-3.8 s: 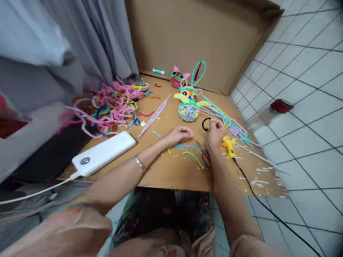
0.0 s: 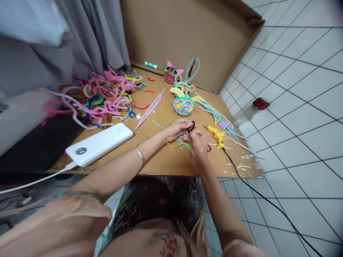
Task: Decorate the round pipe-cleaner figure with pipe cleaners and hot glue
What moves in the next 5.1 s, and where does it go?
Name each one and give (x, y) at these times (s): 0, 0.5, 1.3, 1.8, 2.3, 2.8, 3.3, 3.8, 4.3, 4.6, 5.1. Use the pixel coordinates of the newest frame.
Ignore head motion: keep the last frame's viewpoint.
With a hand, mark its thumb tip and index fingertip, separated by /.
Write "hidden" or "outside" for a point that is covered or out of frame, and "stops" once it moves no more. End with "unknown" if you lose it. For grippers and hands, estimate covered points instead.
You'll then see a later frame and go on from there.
black pipe cleaner: (191, 126) (188, 127) (187, 123) (188, 122) (189, 122) (189, 123) (190, 123) (189, 122) (188, 124) (192, 132) (186, 142)
red-handled scissors: (207, 148) (199, 145) (203, 140) (202, 143) (205, 145) (198, 144) (201, 143) (205, 144) (199, 145) (199, 149) (204, 148)
left hand: (195, 124)/(190, 126) (189, 122)/(188, 123) (187, 123)/(189, 122) (188, 122)/(188, 121) (187, 122)/(190, 121) (189, 123)/(190, 122) (188, 121)/(190, 121) (188, 122)/(187, 120) (188, 123)/(188, 122) (194, 129)/(192, 130) (136, 104)/(141, 105)
right hand: (188, 132)/(191, 132) (201, 144)/(201, 145) (203, 142)/(200, 137) (198, 143)/(195, 139) (199, 144)/(202, 141) (200, 137)/(192, 141) (203, 137)/(194, 140) (197, 144)/(202, 141) (201, 148)/(200, 148) (198, 140)/(199, 133) (193, 139)/(188, 140)

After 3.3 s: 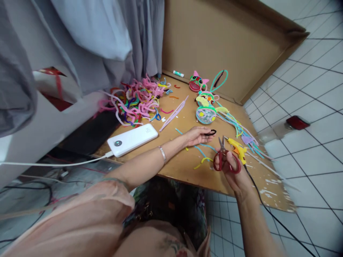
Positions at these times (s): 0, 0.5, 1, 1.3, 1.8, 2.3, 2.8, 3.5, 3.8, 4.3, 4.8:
black pipe cleaner: (211, 133) (211, 132) (209, 134) (212, 142) (205, 152) stops
red-handled scissors: (224, 156) (225, 157) (218, 157) (218, 161) (223, 162) (227, 163) stops
dark blue pipe cleaner: (158, 116) (158, 116) (158, 116) (158, 116) (161, 116) (165, 115) (202, 124) (201, 125) (202, 127) stops
left hand: (210, 131)/(212, 131) (210, 132)/(210, 130) (210, 133)/(211, 132) (216, 140)/(213, 141) (165, 110)/(167, 110) (163, 112)/(165, 110) (204, 122)/(200, 125) (202, 124)/(199, 125) (202, 125)/(200, 126) (205, 127)/(201, 130) (207, 125)/(201, 128)
right hand: (227, 151)/(216, 152) (217, 156)/(221, 153) (220, 161)/(218, 160) (219, 152)/(220, 145) (213, 150)/(208, 150) (208, 134)/(203, 132) (207, 123)/(204, 126) (206, 123)/(204, 130) (205, 125)/(204, 129) (204, 126)/(203, 128) (207, 125)/(206, 127)

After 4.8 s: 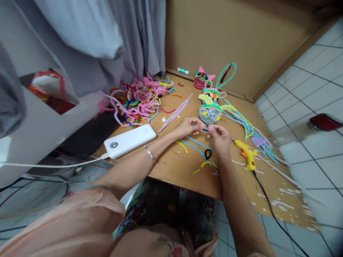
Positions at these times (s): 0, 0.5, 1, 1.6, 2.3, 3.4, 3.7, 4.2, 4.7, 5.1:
left hand: (208, 126)/(203, 128) (207, 131)/(204, 131) (208, 131)/(205, 133) (206, 127)/(204, 129) (202, 127)/(202, 129) (202, 128)/(203, 129) (204, 128)/(203, 131) (203, 129)/(202, 131) stops
right hand: (208, 126)/(208, 128) (214, 124)/(211, 124) (208, 127)/(208, 130) (208, 128)/(206, 128) (203, 130)/(202, 131) (206, 129)/(207, 133) (205, 130)/(205, 133) (203, 132)/(203, 135) (207, 130)/(207, 133) (205, 132)/(206, 137)

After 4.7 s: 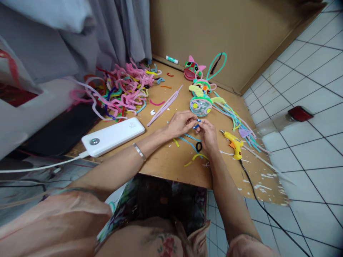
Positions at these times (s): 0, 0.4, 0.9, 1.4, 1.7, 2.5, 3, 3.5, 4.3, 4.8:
dark blue pipe cleaner: (197, 124) (195, 127) (197, 124) (195, 125) (196, 124) (196, 115) (197, 117) (197, 116) (195, 120) (198, 119)
left hand: (196, 122)/(196, 122) (195, 124)/(192, 127) (194, 120)/(196, 122) (191, 120)/(193, 123) (188, 111)/(187, 119) (194, 112)/(190, 120) (198, 114)/(190, 121) (199, 114)/(190, 119) (194, 118)/(191, 120) (199, 117)/(192, 120)
right hand: (198, 123)/(199, 126) (197, 125)/(197, 130) (199, 123)/(198, 127) (197, 124)/(196, 128) (199, 122)/(199, 126) (206, 118)/(205, 125) (204, 118)/(203, 121) (205, 120)/(204, 121) (200, 121)/(199, 124) (202, 119)/(201, 123)

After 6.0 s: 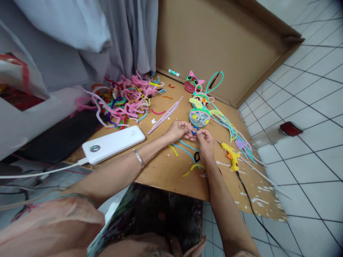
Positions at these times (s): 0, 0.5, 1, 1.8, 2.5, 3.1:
dark blue pipe cleaner: (195, 131) (195, 130) (189, 131) (194, 127) (194, 119) (195, 117)
left hand: (195, 128)/(192, 130) (197, 128)/(192, 130) (195, 131)/(190, 131) (194, 125)/(190, 125) (191, 116)/(192, 117) (193, 116)/(191, 117)
right hand: (197, 130)/(197, 134) (200, 129)/(198, 133) (190, 134)/(186, 136) (199, 128)/(197, 132) (199, 119)/(197, 123) (204, 121)/(211, 116)

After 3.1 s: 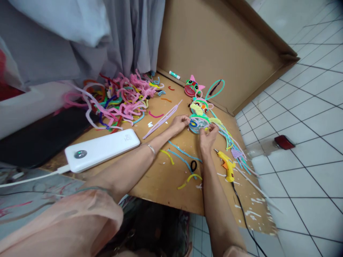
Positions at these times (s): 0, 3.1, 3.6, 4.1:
left hand: (191, 122)/(190, 124) (191, 131)/(190, 130) (191, 129)/(190, 127) (191, 127)/(190, 128)

